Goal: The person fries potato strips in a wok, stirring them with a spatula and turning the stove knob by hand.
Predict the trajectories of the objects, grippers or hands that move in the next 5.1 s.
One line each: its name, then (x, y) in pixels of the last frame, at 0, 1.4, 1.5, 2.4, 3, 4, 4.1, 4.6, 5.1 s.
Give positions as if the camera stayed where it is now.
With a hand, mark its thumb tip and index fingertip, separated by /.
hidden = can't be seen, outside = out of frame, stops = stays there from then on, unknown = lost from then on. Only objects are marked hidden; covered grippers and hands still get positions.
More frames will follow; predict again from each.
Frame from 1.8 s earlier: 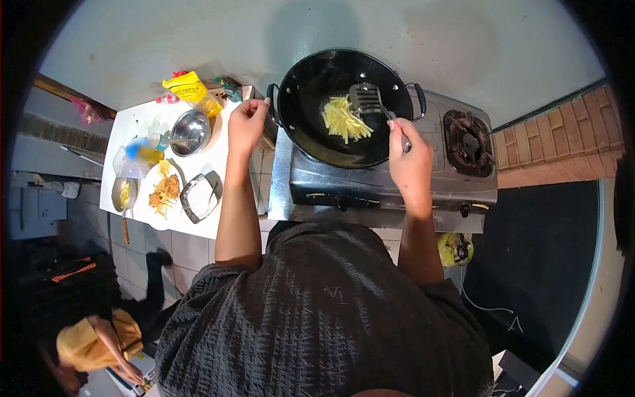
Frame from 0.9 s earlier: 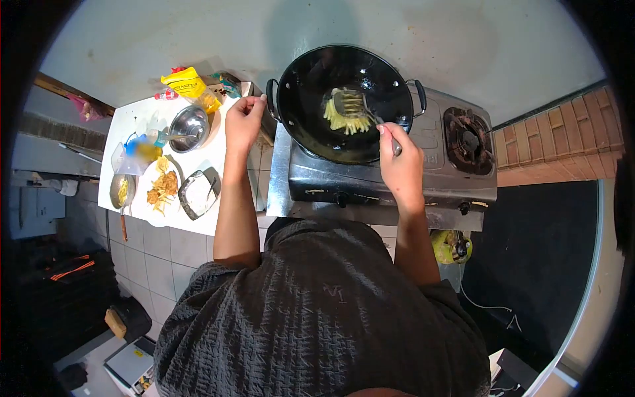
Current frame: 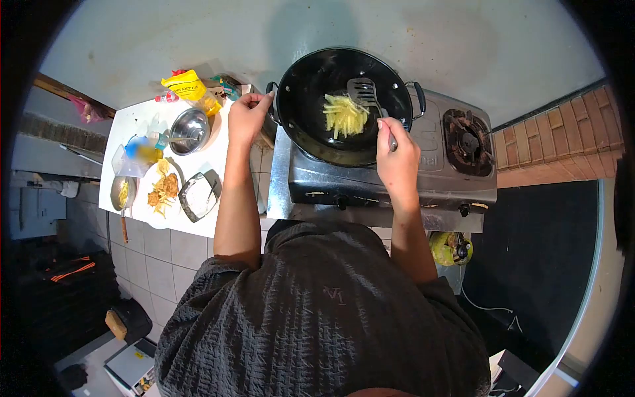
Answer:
slotted metal spatula: (377, 105) (365, 110) (367, 113) (370, 114) (367, 110) (384, 107) (389, 104) (381, 105) (358, 91)
left hand: (270, 91)/(264, 100) (266, 93)/(263, 102) (265, 94)/(264, 104) (263, 94)/(260, 98) (265, 94)/(261, 100) (262, 96)/(259, 99) (262, 96)/(260, 100) (261, 95)/(259, 100) (257, 95)/(256, 101)
right hand: (383, 123)/(384, 119) (383, 122)/(383, 119) (385, 124)/(385, 122) (389, 130)/(387, 126) (386, 128)/(384, 126) (393, 125)/(392, 120) (396, 121)/(395, 116) (389, 111)/(391, 107) (364, 105)/(365, 98)

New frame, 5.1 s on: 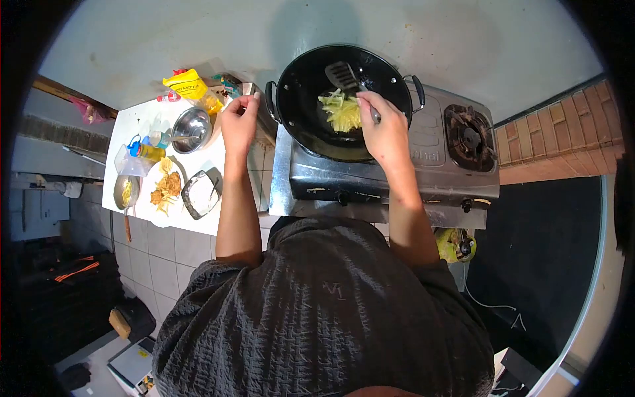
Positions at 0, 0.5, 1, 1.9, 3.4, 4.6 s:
slotted metal spatula: (356, 86) (369, 96) (372, 95) (363, 106) (387, 99) (369, 105)
right hand: (362, 99)/(363, 93) (376, 105)/(377, 101) (385, 110)/(384, 106) (378, 113)/(378, 111) (394, 114)/(394, 110) (385, 111)/(384, 107)

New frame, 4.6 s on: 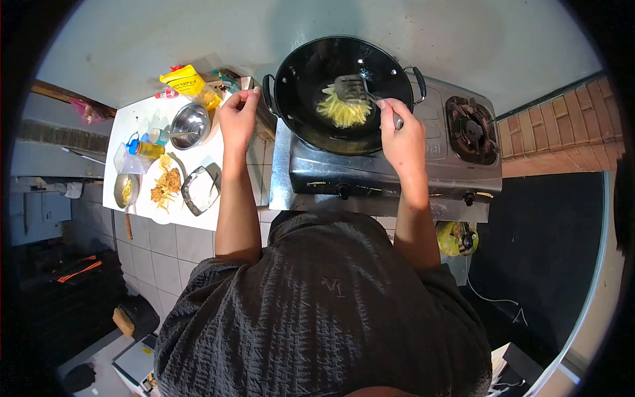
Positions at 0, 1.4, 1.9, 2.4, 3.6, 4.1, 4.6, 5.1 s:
slotted metal spatula: (369, 97) (370, 96) (376, 89) (362, 95) (370, 96) (376, 78) (365, 96) (356, 99)
right hand: (385, 102)/(384, 99) (388, 106)/(387, 104) (383, 98)/(384, 95) (379, 102)/(379, 100) (378, 111)/(378, 106) (381, 88)/(380, 82) (378, 109)/(379, 105) (373, 118)/(374, 112)

